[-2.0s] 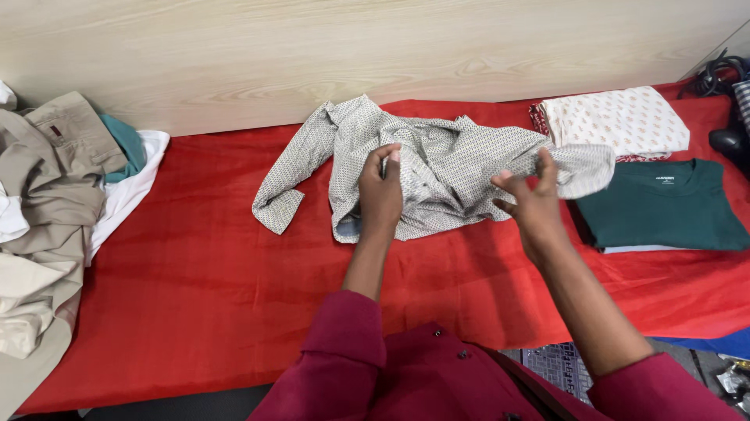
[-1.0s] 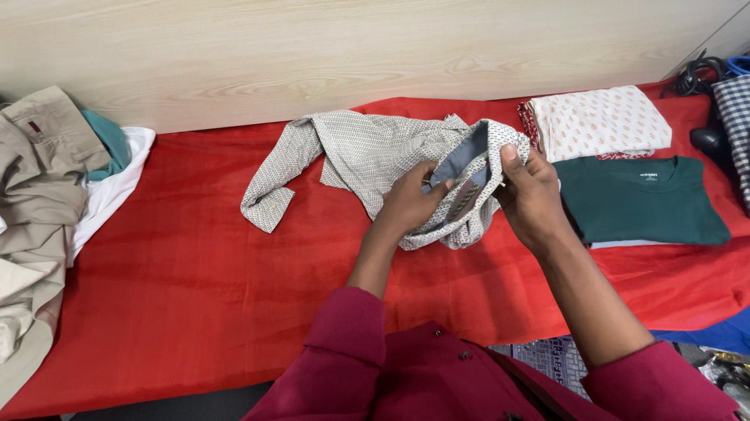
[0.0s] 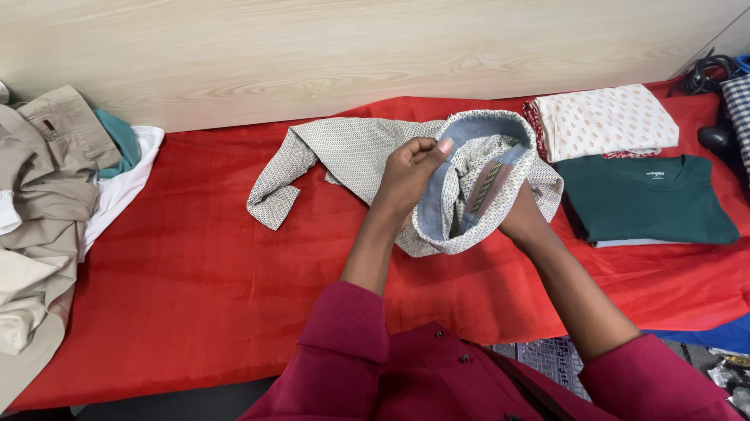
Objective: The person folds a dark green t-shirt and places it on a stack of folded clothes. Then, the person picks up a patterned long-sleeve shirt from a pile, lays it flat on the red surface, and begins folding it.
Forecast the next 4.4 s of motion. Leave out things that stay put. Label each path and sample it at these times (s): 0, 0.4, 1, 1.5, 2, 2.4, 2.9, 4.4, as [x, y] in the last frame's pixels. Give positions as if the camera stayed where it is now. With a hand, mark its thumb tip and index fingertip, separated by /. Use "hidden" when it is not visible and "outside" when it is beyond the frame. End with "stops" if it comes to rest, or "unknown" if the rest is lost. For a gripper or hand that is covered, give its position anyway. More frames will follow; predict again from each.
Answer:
grey-white patterned long-sleeve shirt: [451, 175] [478, 187] [430, 185] [442, 190] [483, 163] [427, 197] [423, 180] [418, 176]
left hand: [448, 144]/[449, 148] [454, 203]/[458, 164] [429, 162]/[443, 149] [424, 173]/[426, 161] [417, 150]/[427, 154] [319, 146]/[325, 133] [396, 199]/[387, 185] [252, 143]/[249, 148]
right hand: [472, 192]/[475, 181] [536, 138]/[510, 128] [479, 189]/[494, 144] [507, 160]/[491, 153] [569, 113]/[541, 94] [567, 146]/[602, 124] [483, 214]/[497, 212] [606, 148]/[585, 130]

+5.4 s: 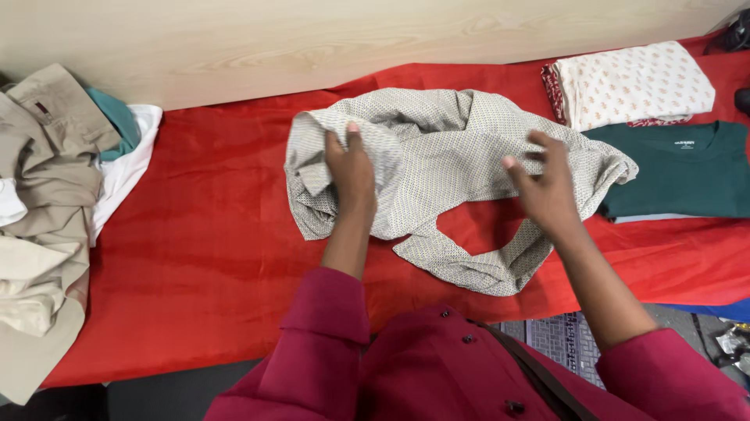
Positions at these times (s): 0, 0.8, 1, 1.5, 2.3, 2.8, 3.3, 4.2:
grey-white patterned long-sleeve shirt: [445, 170] [467, 162] [459, 169] [489, 129] [448, 192] [418, 196] [412, 197] [435, 212]
left hand: [350, 122]/[343, 120] [355, 155]/[394, 153] [357, 140]/[386, 128] [538, 174]/[523, 132] [351, 111]/[375, 93] [337, 91]/[368, 74] [301, 122]/[335, 111] [406, 141]/[412, 95]
right hand: [505, 163]/[534, 134] [524, 145]/[512, 130] [515, 184]/[497, 161] [540, 121]/[520, 104] [523, 190]/[494, 161] [497, 143]/[496, 114] [455, 172]/[475, 150] [470, 134]/[470, 144]

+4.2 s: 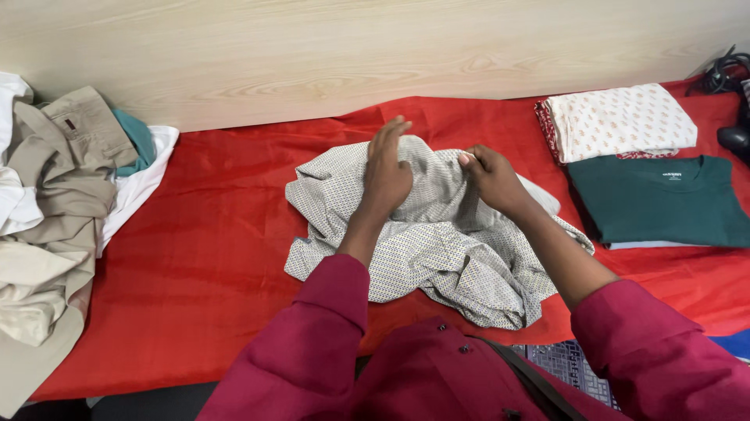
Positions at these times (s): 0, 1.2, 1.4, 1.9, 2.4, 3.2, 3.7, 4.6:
grey-white patterned long-sleeve shirt: [434, 228] [437, 225] [436, 230] [446, 214] [444, 191] [443, 194] [455, 207] [448, 195]
left hand: [405, 163]/[410, 123] [398, 156]/[426, 110] [435, 174]/[447, 143] [423, 151]/[418, 117] [393, 67]/[400, 35] [348, 70]/[343, 56] [369, 196]/[371, 159] [349, 159]/[334, 151]
right hand: [462, 158]/[462, 167] [454, 138]/[458, 147] [451, 147]/[454, 157] [494, 124]/[498, 115] [494, 118]/[510, 104] [505, 142]/[501, 140] [540, 101]/[536, 118] [569, 81]/[558, 94]

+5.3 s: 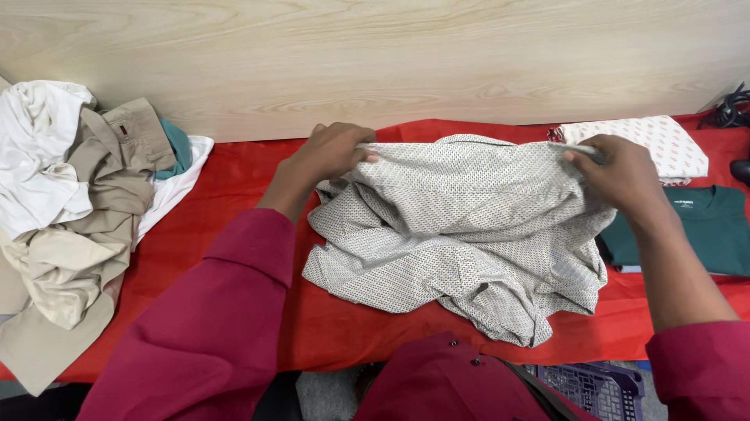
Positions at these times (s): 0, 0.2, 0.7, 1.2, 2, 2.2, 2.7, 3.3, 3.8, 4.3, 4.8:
grey-white patterned long-sleeve shirt: [463, 228] [459, 241] [476, 230] [482, 223] [435, 191] [436, 189] [436, 189] [444, 195] [429, 184] [402, 201] [399, 269]
left hand: [377, 160]/[370, 154] [434, 165]/[434, 156] [412, 226]/[412, 186] [382, 246]/[381, 210] [328, 149]/[295, 120] [352, 204]/[331, 180] [428, 240]/[417, 201] [386, 212]/[395, 204] [449, 242]/[454, 211] [392, 244]/[391, 219] [391, 302]/[380, 299]
right hand: [563, 155]/[582, 153] [488, 195]/[497, 147] [531, 114]/[516, 104] [620, 55]/[617, 54] [541, 149]/[566, 113] [551, 189]/[567, 181] [529, 232]/[564, 225] [504, 218]/[507, 224] [455, 231]/[461, 227] [439, 229]/[438, 233] [433, 308]/[424, 308]

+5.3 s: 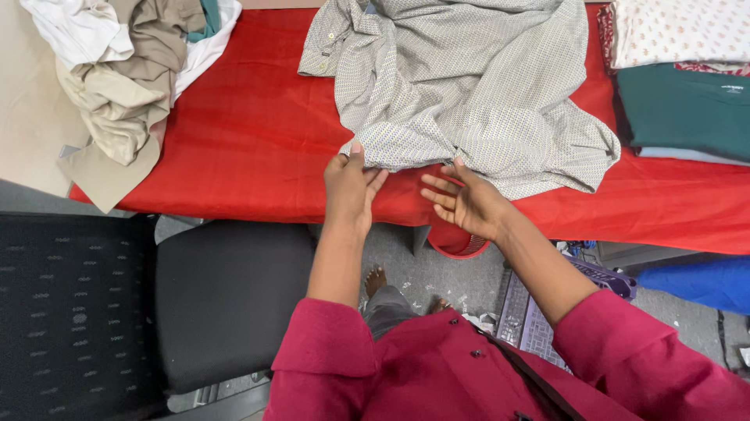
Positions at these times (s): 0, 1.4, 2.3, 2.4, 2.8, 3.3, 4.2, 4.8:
grey-white patterned long-sleeve shirt: [457, 88] [437, 33] [417, 93] [415, 95] [425, 95] [434, 77] [513, 56] [575, 75]
left hand: [360, 147]/[367, 151] outside [281, 182]/[265, 176] [280, 187]/[264, 179] [323, 169]/[299, 153] [389, 134]/[385, 113] [557, 87]/[568, 82] [593, 82]/[600, 86]
right hand: [459, 158]/[442, 172] [646, 49]/[638, 32] [609, 199]/[592, 217] [618, 208]/[614, 222] [559, 203]/[549, 209] [561, 141]/[556, 146] [632, 122]/[614, 133] [641, 116]/[637, 104]

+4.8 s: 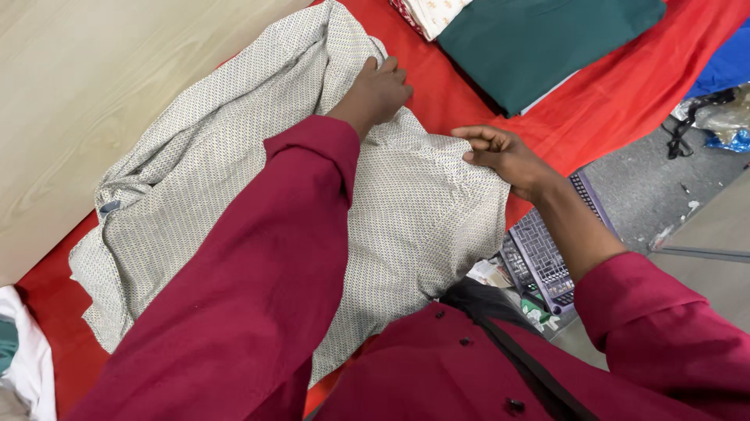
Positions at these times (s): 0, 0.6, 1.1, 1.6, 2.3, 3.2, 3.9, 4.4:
grey-white patterned long-sleeve shirt: [357, 193] [319, 167] [304, 209] [290, 227] [271, 250] [265, 274] [262, 275] [242, 307]
left hand: [392, 103]/[402, 97] [414, 86]/[414, 61] [382, 182]/[365, 156] [345, 223]/[351, 213] [329, 284]/[349, 281] [236, 398]/[233, 384] outside outside
right hand: [464, 158]/[452, 136] [489, 141]/[493, 138] [503, 166]/[515, 162] [473, 230]/[474, 220] [437, 206]/[428, 199] [456, 250]/[454, 239] [458, 252]/[456, 243] [411, 272]/[418, 243]

